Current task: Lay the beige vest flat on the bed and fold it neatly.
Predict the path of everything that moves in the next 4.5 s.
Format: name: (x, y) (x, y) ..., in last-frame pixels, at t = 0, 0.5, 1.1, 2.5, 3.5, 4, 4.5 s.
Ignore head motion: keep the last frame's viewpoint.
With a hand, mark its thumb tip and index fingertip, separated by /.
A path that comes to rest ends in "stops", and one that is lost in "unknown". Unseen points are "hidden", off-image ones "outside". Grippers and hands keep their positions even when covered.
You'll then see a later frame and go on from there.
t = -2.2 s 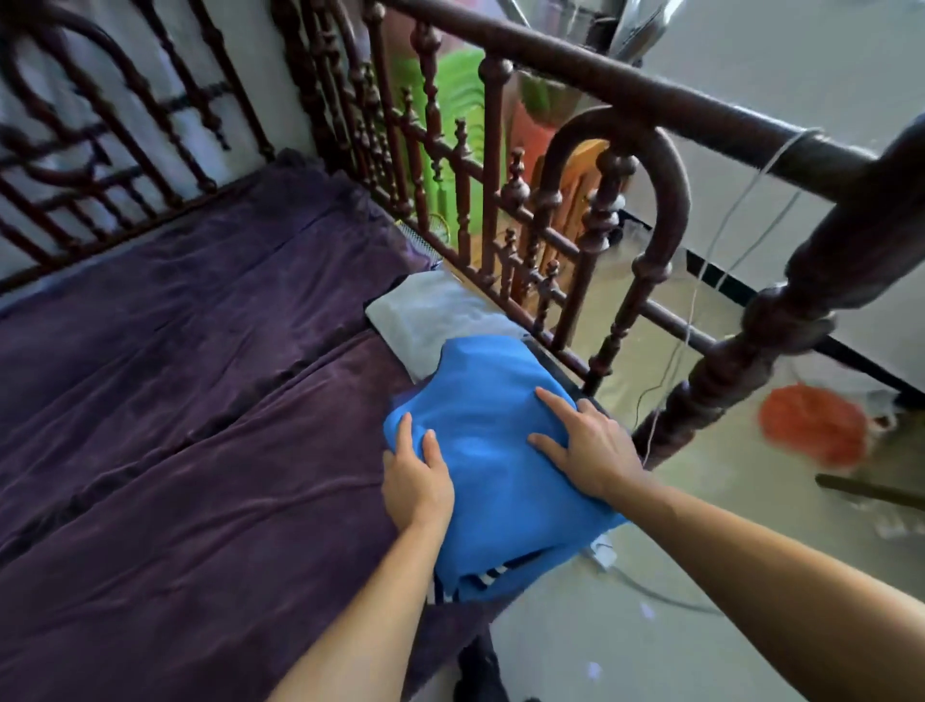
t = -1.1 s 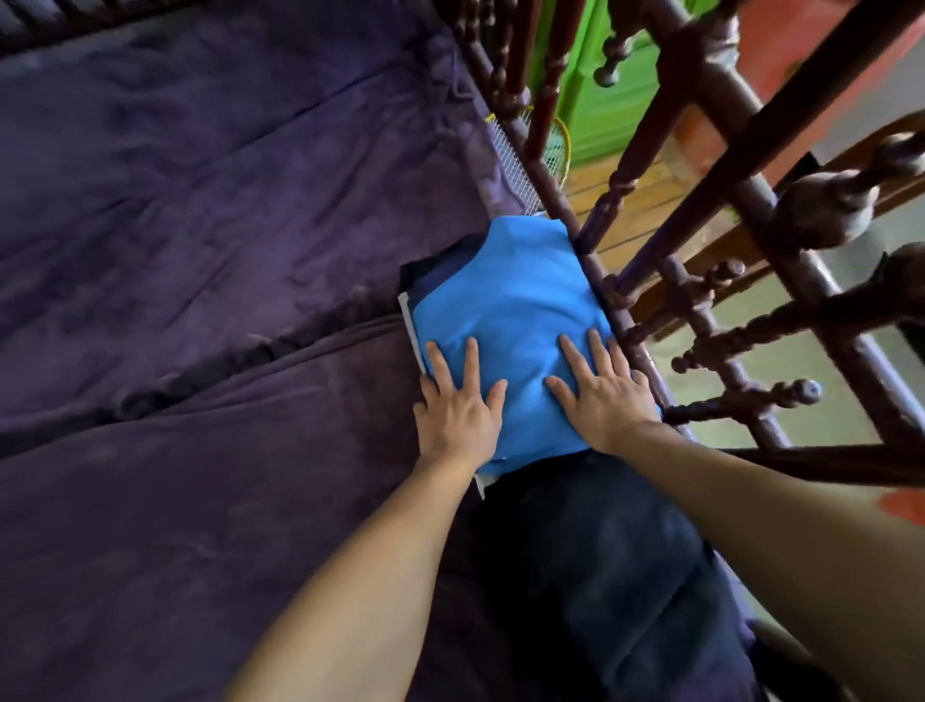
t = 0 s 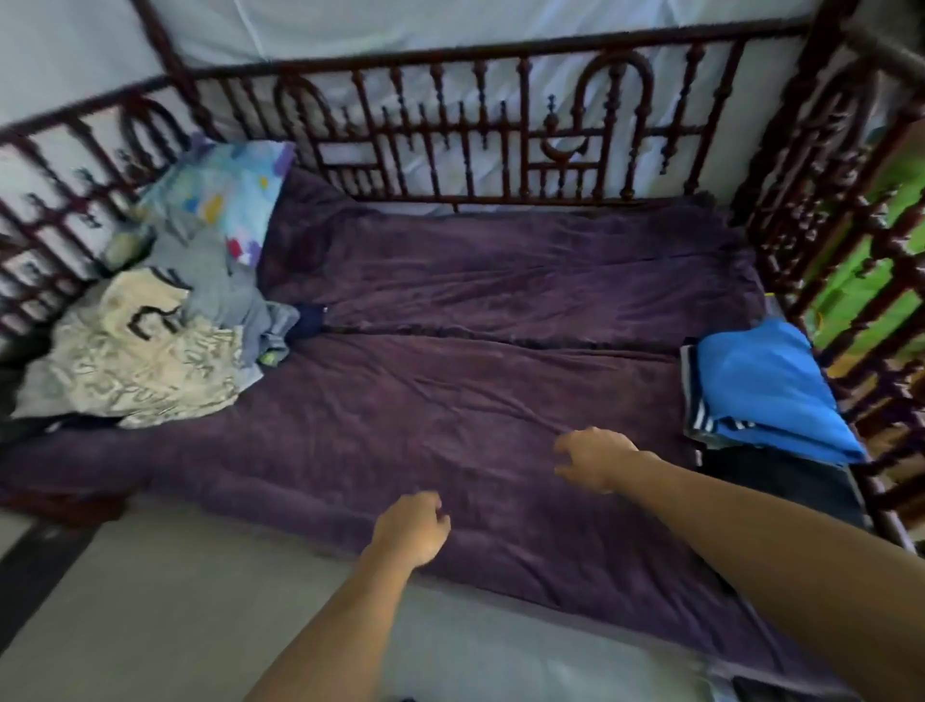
beige vest with dark trim: (144, 311) (144, 311) (144, 311) (118, 336) outside outside outside
left hand: (446, 511)/(440, 505) (145, 494)/(149, 485) (64, 398)/(67, 401) (101, 328)/(113, 329) outside outside outside
right hand: (553, 468)/(558, 452) (275, 430)/(286, 411) (198, 366)/(213, 361) (142, 321)/(140, 313) outside (67, 201)/(49, 212) outside

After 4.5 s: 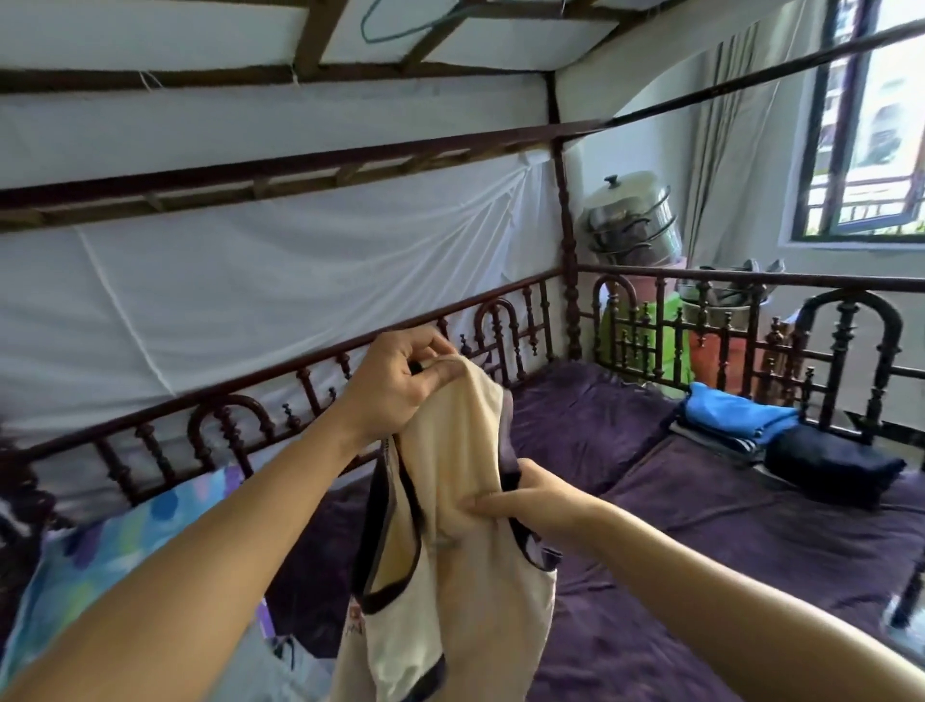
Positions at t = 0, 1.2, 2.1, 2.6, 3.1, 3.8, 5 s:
beige vest with dark trim: (455, 550) (483, 628) (450, 598) (494, 580) (639, 552) (661, 593) (661, 593)
left hand: (468, 358)/(462, 362) (422, 521)/(407, 501) (351, 469)/(335, 453) (392, 423)/(393, 427) (593, 413)/(596, 415) (605, 516)/(596, 515) (646, 612)/(648, 616)
right hand: (459, 514)/(460, 491) (605, 507)/(628, 503) (516, 465)/(545, 490) (596, 465)/(601, 483) (753, 472)/(764, 486) (730, 501)/(729, 503) (708, 569)/(707, 568)

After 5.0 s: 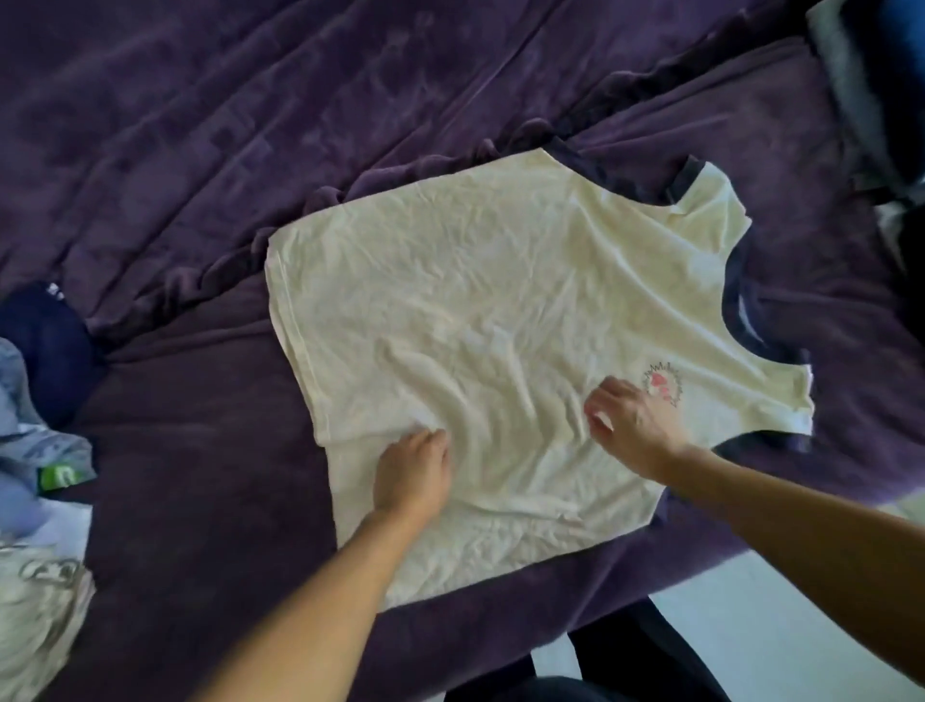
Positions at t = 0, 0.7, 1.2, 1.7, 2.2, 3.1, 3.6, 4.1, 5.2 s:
beige vest with dark trim: (506, 362) (514, 362) (536, 420) (505, 335) (496, 339) (492, 336) (578, 334) (554, 364) (457, 347)
left hand: (440, 454)/(441, 459) (396, 615)/(405, 588) (362, 696)/(377, 663) (244, 336)/(263, 318) (449, 375)/(430, 347) (541, 373)/(537, 343) (727, 218)/(715, 218) (738, 231)/(731, 193) (479, 377)/(482, 338)
right hand: (598, 417)/(597, 415) (658, 529)/(633, 510) (704, 555)/(689, 542) (596, 244)/(609, 233) (553, 295)/(538, 263) (771, 209)/(772, 217) (779, 290)/(781, 306) (745, 320)/(772, 309) (584, 436)/(563, 391)

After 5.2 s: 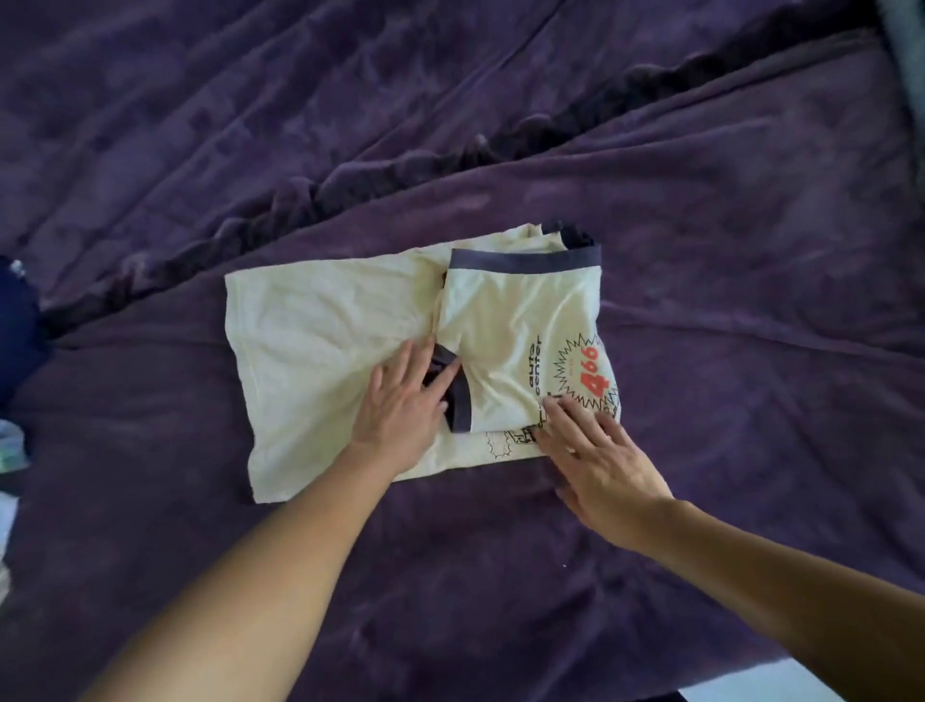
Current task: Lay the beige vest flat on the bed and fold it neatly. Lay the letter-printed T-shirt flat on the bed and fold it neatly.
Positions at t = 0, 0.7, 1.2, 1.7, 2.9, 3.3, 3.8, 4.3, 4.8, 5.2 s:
beige vest with dark trim: (434, 362) (370, 382) (311, 405) (522, 356) outside outside outside outside hidden hidden
left hand: (444, 399)/(453, 355) (210, 306)/(214, 322) (267, 270)/(248, 217) (528, 241)/(524, 205) outside outside outside (878, 594)/(836, 560) outside outside
right hand: (558, 482)/(539, 425) (311, 509)/(289, 455) (318, 493)/(307, 480) (598, 444)/(630, 404) outside outside outside outside outside outside

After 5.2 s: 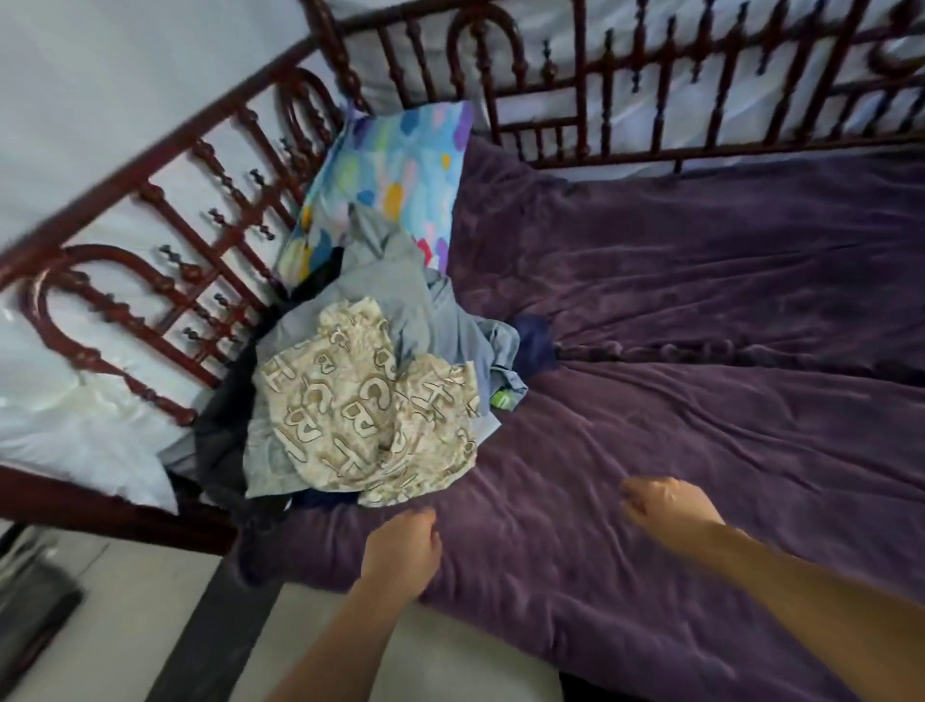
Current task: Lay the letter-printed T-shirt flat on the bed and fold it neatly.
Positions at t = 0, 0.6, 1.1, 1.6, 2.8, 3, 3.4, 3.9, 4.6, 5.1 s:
letter-printed shirt: (369, 405) (369, 405) (356, 399) (327, 356) (215, 260) (120, 214) (158, 208) (152, 236) (169, 270) (134, 266)
left hand: (437, 522)/(437, 514) (335, 441)/(335, 431) (335, 446)/(344, 405) (333, 393)/(330, 394) (15, 46)/(15, 36) outside outside (39, 106)/(52, 123) (24, 100)/(71, 106) (38, 30)/(30, 59)
right hand: (623, 496)/(622, 491) (441, 443)/(446, 442) (435, 453)/(442, 460) (388, 302)/(390, 313) (183, 124)/(198, 33) (241, 288)/(255, 179) (167, 91)/(176, 131) outside (211, 23)/(208, 69) (64, 97)/(105, 102)

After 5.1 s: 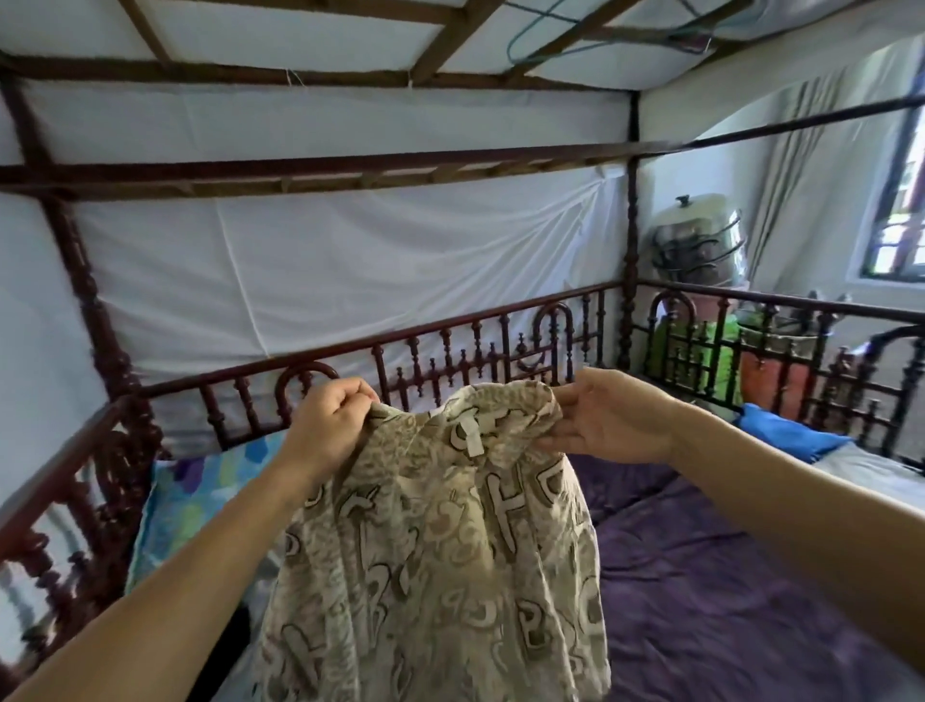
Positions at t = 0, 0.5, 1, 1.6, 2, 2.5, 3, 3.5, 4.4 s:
letter-printed shirt: (448, 550) (551, 495) (692, 528) (702, 511) (776, 518) (756, 569) (727, 582) (715, 550) (709, 577)
left hand: (363, 397)/(378, 414) (468, 338)/(450, 359) (549, 380)/(534, 371) (651, 410)/(652, 414) (732, 434)/(733, 440) (693, 507)/(695, 514) (629, 569)/(619, 568) (605, 541)/(595, 538) (590, 585)/(588, 601)
right hand: (553, 408)/(520, 414) (618, 344)/(653, 363) (697, 405)/(734, 418) (767, 441)/(794, 451) (823, 467)/(841, 481) (807, 510)/(805, 511) (691, 545)/(673, 536) (673, 472)/(667, 463) (710, 560)/(699, 564)

